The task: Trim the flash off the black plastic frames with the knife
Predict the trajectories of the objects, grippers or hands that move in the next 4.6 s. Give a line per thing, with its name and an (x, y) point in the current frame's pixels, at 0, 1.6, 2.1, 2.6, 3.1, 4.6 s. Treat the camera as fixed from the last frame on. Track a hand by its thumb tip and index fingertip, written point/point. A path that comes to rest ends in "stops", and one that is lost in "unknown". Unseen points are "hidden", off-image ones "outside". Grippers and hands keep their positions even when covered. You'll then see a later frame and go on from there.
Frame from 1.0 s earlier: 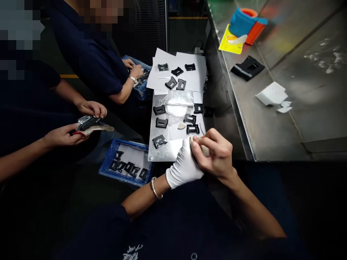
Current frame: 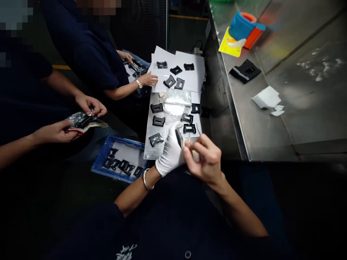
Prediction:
black plastic frame: hidden (181, 140) (191, 149) (190, 154) (193, 157) (191, 153)
beige sponge wedge: (191, 152) (193, 161) (204, 166) (189, 174) (190, 167) (186, 166)
right hand: (188, 147)/(190, 151) (192, 156)/(191, 156) (201, 168)/(207, 163) (190, 167)/(195, 170) (177, 181)/(186, 171) (184, 148)/(189, 141)

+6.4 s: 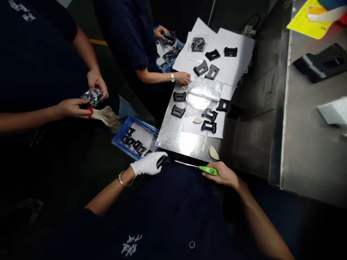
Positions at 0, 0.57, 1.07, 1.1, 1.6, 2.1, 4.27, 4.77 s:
black plastic frame: (162, 161) (154, 174) (154, 173) (155, 173) (156, 167) (161, 159) (165, 144) (177, 139)
green-handled trimming knife: (205, 169) (190, 175) (191, 171) (191, 172) (211, 151) (219, 164) (230, 139) (224, 133)
left hand: (163, 167)/(170, 158) (158, 181)/(162, 172) (156, 181)/(163, 172) (156, 181)/(163, 171) (158, 174)/(168, 160) (166, 167)/(174, 147) (156, 123)/(153, 136) unknown
right hand: (203, 173)/(209, 175) (193, 176)/(201, 177) (193, 176)/(203, 176) (193, 176)/(203, 177) (208, 157)/(215, 161) (215, 166)/(222, 171) (222, 139)/(227, 143) (214, 137)/(215, 132)

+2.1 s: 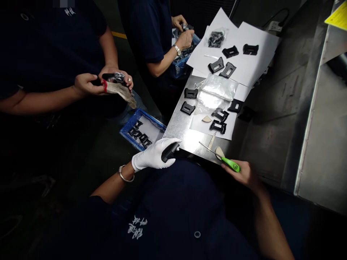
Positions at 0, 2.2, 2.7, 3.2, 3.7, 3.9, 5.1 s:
black plastic frame: (170, 152) (175, 137) (188, 133) (204, 129) (204, 133) (204, 133) (182, 121)
green-handled trimming knife: (228, 162) (240, 140) (233, 137) stops
left hand: (173, 159)/(183, 141) (169, 115)/(164, 128) unknown
right hand: (222, 165)/(228, 171) (232, 140)/(236, 145) (225, 136)/(226, 132) (212, 137)/(213, 129) (213, 143)/(208, 129) (214, 142)/(214, 123) (217, 108)/(215, 109)

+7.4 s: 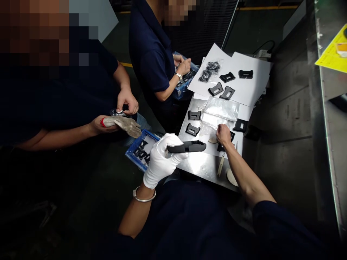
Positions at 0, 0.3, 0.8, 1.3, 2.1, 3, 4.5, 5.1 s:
black plastic frame: (187, 147) (194, 153) (218, 172) (228, 184) (228, 189) (229, 186) (224, 177) (221, 174)
small clear plastic bag: (210, 135) (227, 142) (241, 199) (252, 221) (253, 225) (245, 215) (229, 198) (225, 189)
left hand: (188, 152)/(179, 153) (194, 157)/(187, 157) (219, 178)/(210, 173) (232, 189)/(220, 184) (234, 192)/(217, 186) (228, 190)/(221, 185) (219, 177)/(215, 175) (223, 180)/(214, 176)
right hand: (220, 129)/(218, 127) (224, 140)/(215, 139) (225, 176)/(229, 181) (233, 188)/(243, 198) (235, 194)/(243, 201) (229, 186)/(240, 196) (229, 180)/(231, 183) (233, 171)/(228, 180)

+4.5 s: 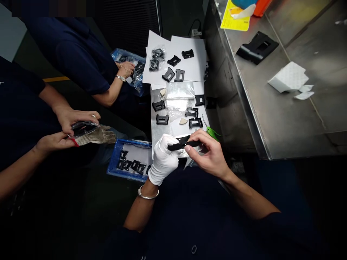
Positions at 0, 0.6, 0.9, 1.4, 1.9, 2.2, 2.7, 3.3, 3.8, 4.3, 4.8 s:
small clear plastic bag: (191, 158) (189, 153) (188, 156) (187, 155) (187, 153) (187, 153) (190, 151) (188, 153) (185, 156) (187, 159) (196, 163)
left hand: (182, 146)/(179, 146) (187, 147)/(179, 148) (186, 145)/(183, 146) (185, 146)/(183, 145) (183, 143)/(179, 143) (183, 142)/(179, 143) (185, 143)/(182, 141) (178, 138)/(177, 144) (182, 138)/(175, 146) (171, 137)/(176, 148) (171, 142)/(178, 151)
right hand: (186, 144)/(190, 146) (190, 136)/(189, 145) (185, 141)/(187, 146) (185, 139)/(189, 145) (180, 138)/(187, 141) (180, 140)/(186, 139) (187, 133)/(187, 136) (187, 136)/(184, 133) (184, 141)/(186, 144) (188, 142)/(190, 144) (191, 147)/(191, 149)

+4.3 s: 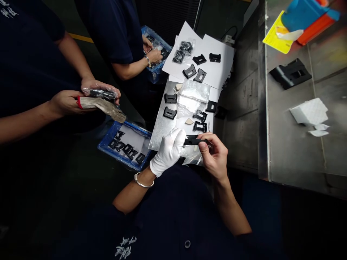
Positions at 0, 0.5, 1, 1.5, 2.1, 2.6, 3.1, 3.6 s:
black plastic frame: (195, 141) (198, 142) (192, 138) (190, 147) (186, 139) (182, 137) (191, 142) (193, 141)
small clear plastic bag: (194, 157) (203, 163) (202, 168) (201, 151) (199, 148) (207, 144) (197, 156) (197, 155)
left hand: (184, 131)/(185, 144) (185, 136)/(188, 146) (178, 136)/(183, 145) (190, 134)/(191, 139) (191, 136)/(188, 136) (187, 140)/(185, 136) (199, 147)/(196, 142) (199, 145)/(195, 142)
right hand: (200, 141)/(200, 144) (202, 146)/(202, 148) (202, 157)/(206, 161) (208, 141)/(206, 142) (203, 150)/(201, 153) (203, 145)/(206, 151) (193, 150)/(197, 154) (196, 147)/(196, 151)

